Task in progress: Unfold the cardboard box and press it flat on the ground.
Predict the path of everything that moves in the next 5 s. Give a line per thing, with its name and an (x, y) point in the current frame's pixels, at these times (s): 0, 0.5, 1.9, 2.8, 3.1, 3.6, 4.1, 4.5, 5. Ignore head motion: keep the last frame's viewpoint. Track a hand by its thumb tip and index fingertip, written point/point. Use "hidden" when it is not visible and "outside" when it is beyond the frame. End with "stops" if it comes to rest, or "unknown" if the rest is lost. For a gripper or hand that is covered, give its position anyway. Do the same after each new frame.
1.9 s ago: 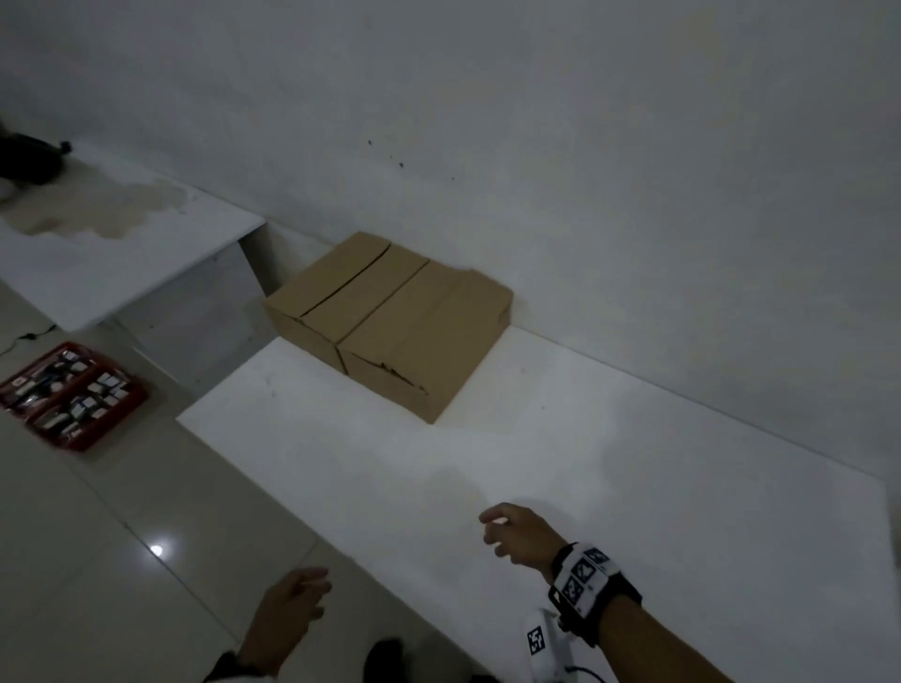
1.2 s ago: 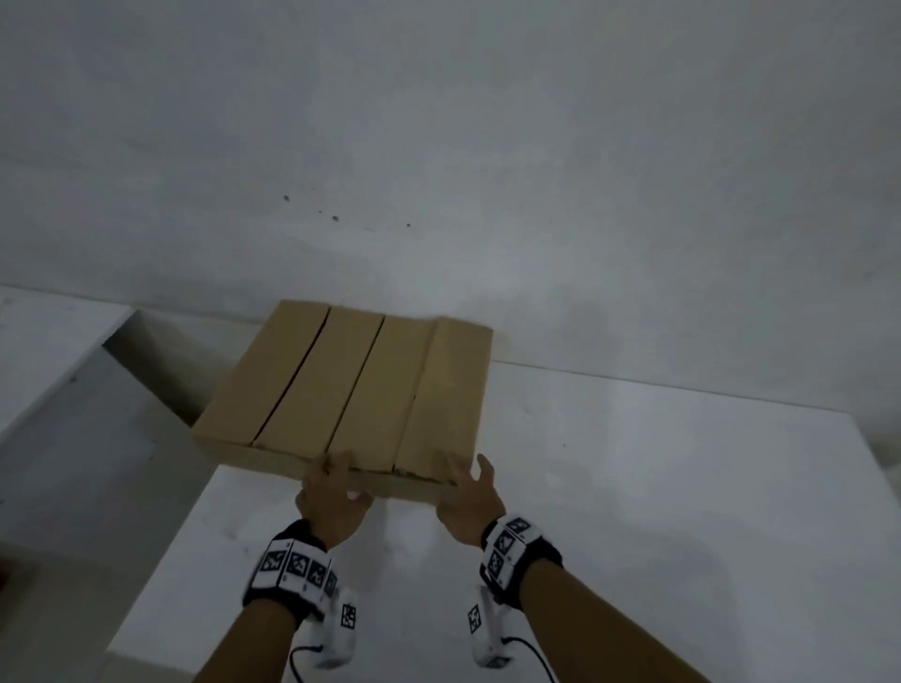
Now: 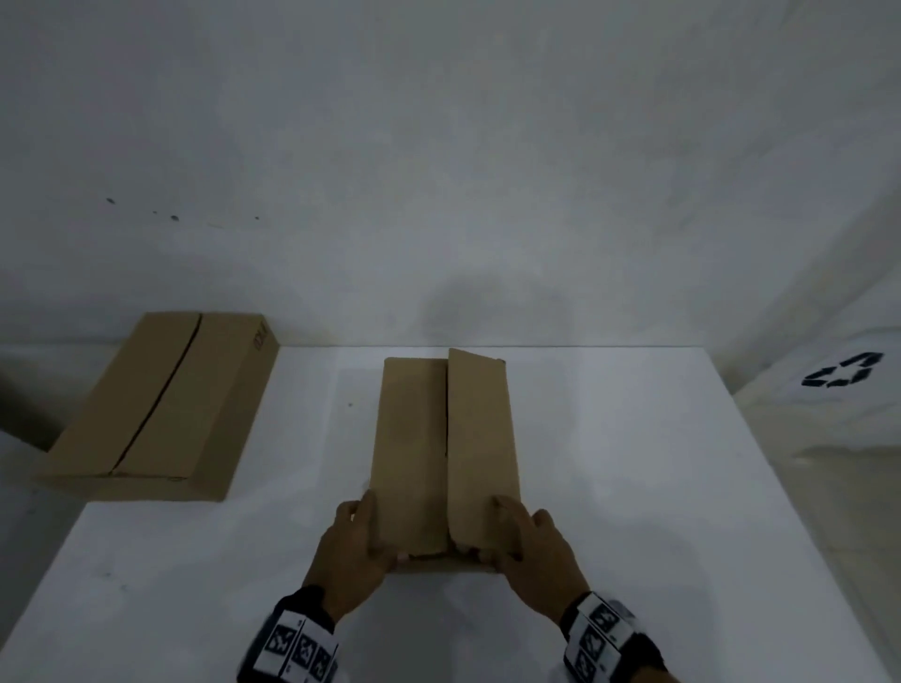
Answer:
brown cardboard box: (445, 459) (450, 430) (449, 507) (484, 525) (482, 526) (486, 523) (483, 530) (494, 530) (509, 535)
left hand: (408, 546)/(370, 487) (335, 510)/(271, 475) (388, 596)/(399, 567) (459, 548)/(446, 504) (382, 516)/(394, 484) (390, 492)/(368, 493) (376, 504)/(377, 504) (403, 478)/(369, 467) (419, 408)/(419, 432)
right hand: (488, 548)/(498, 497) (553, 502)/(613, 455) (551, 470)/(543, 446) (512, 544)/(512, 502) (557, 531)/(556, 509) (599, 511)/(638, 481) (590, 533)/(592, 502) (613, 521)/(601, 481) (618, 511)/(650, 488)

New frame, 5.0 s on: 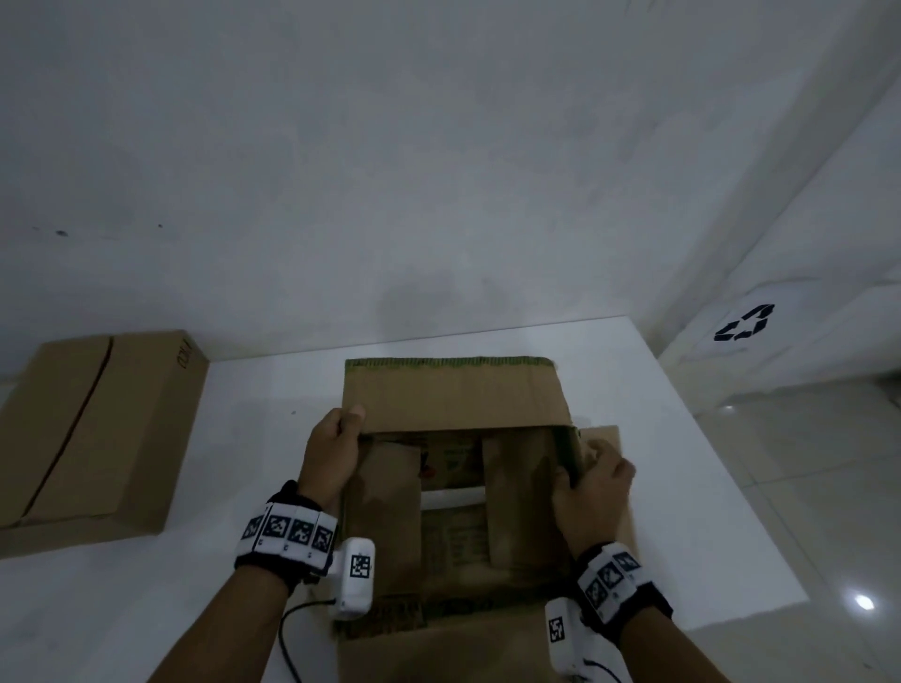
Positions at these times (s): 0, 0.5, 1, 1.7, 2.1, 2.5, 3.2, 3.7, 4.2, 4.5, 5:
brown cardboard box: (458, 514) (486, 492) (515, 498) (510, 493) (469, 499) (532, 468) (442, 491) (448, 498) (446, 486) stops
left hand: (359, 405)/(363, 429) (334, 390)/(350, 415) (321, 394)/(344, 409) (339, 373)/(361, 388) (321, 394)/(341, 403) (388, 390)/(398, 380) (293, 541)/(303, 527) (331, 558)/(316, 499) (351, 544)/(331, 487) stops
right hand: (560, 476)/(586, 450) (418, 448)/(416, 442) (391, 456)/(393, 448) (515, 446)/(520, 412) (591, 421)/(613, 369) (653, 366)/(658, 378) (517, 498)/(508, 452) (469, 544)/(463, 509) (380, 544)/(387, 492) (431, 532)/(440, 472) (477, 517)/(480, 460)

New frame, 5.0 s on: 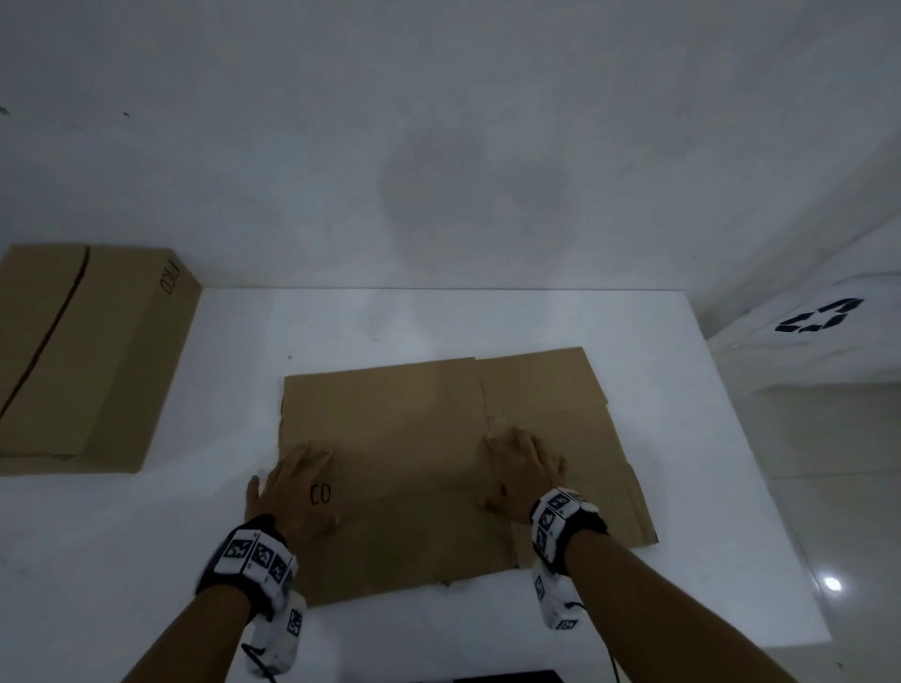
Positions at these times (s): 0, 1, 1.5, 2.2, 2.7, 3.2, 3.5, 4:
brown cardboard box: (453, 469) (451, 471) (434, 480) (432, 490) (587, 526) outside outside outside
right hand: (477, 503)/(488, 439) (563, 483)/(578, 422) (499, 561)/(522, 561) (468, 557)/(473, 543) (665, 587)/(661, 576) outside outside outside

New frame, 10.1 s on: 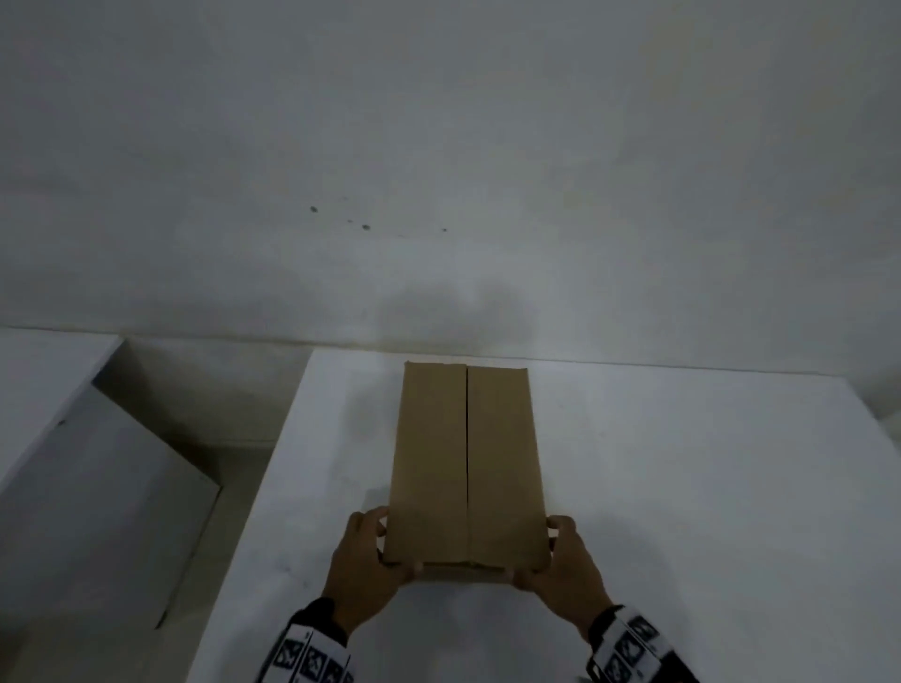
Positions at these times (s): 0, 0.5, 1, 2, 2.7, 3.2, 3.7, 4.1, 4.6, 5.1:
brown cardboard box: (466, 470) (507, 482) (505, 480) (519, 473) (502, 481) (495, 532) (549, 543) (549, 541) (554, 536) (547, 532)
left hand: (422, 563)/(392, 510) (446, 557)/(426, 510) (438, 551)/(427, 559) (386, 511)/(379, 471) (427, 543)/(434, 534) (415, 570)/(438, 519) (551, 600)/(520, 597) (520, 565)/(501, 534) (383, 532)/(369, 493) (428, 507)/(429, 512)
right hand: (502, 574)/(541, 522) (548, 582)/(560, 546) (557, 594)/(566, 602) (621, 568)/(647, 521) (564, 528)/(572, 514) (612, 504)/(600, 492) (588, 514)/(578, 502) (569, 564)/(572, 532) (707, 553)/(723, 540) (646, 544)/(651, 515)

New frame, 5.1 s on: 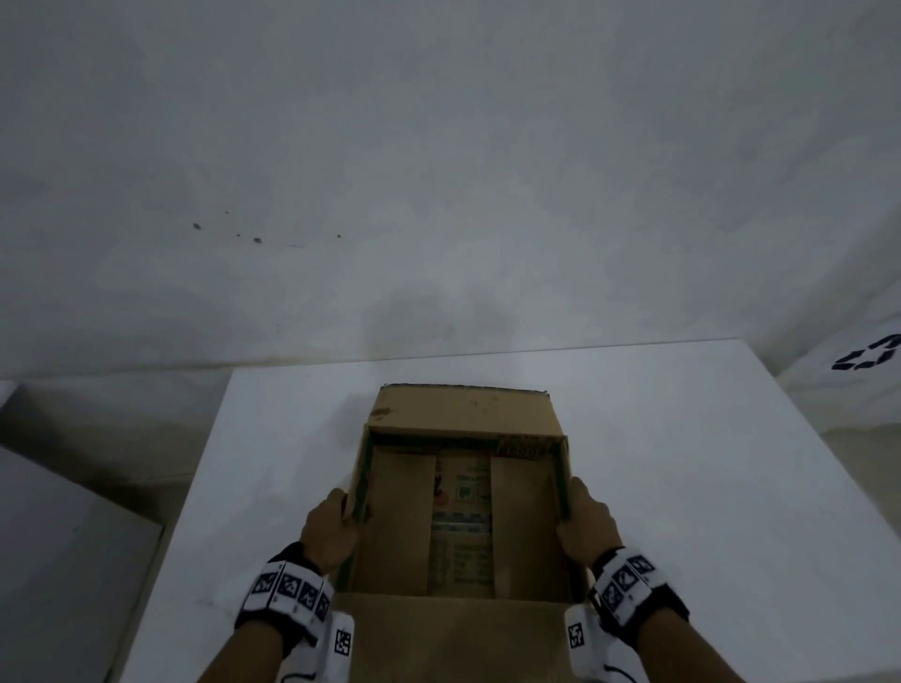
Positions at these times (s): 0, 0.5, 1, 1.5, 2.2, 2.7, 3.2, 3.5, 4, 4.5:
brown cardboard box: (462, 524) (472, 519) (502, 510) (538, 518) (510, 501) (499, 506) (549, 489) (509, 469) (501, 525) (499, 520)
left hand: (350, 517)/(350, 521) (376, 450)/(353, 445) (389, 421)/(397, 432) (363, 408)/(376, 427) (366, 393)/(378, 408) (347, 411)/(360, 425) (402, 417)/(395, 436) (374, 444)/(368, 463) (310, 617)/(342, 589) (391, 577)/(377, 512)
right hand: (564, 521)/(569, 492) (605, 531)/(597, 484) (501, 491)/(503, 481) (439, 470)/(448, 470) (535, 475)/(524, 437) (576, 475)/(576, 457) (680, 408)/(692, 402) (657, 463)/(642, 454) (550, 588)/(525, 561) (428, 590)/(425, 525)

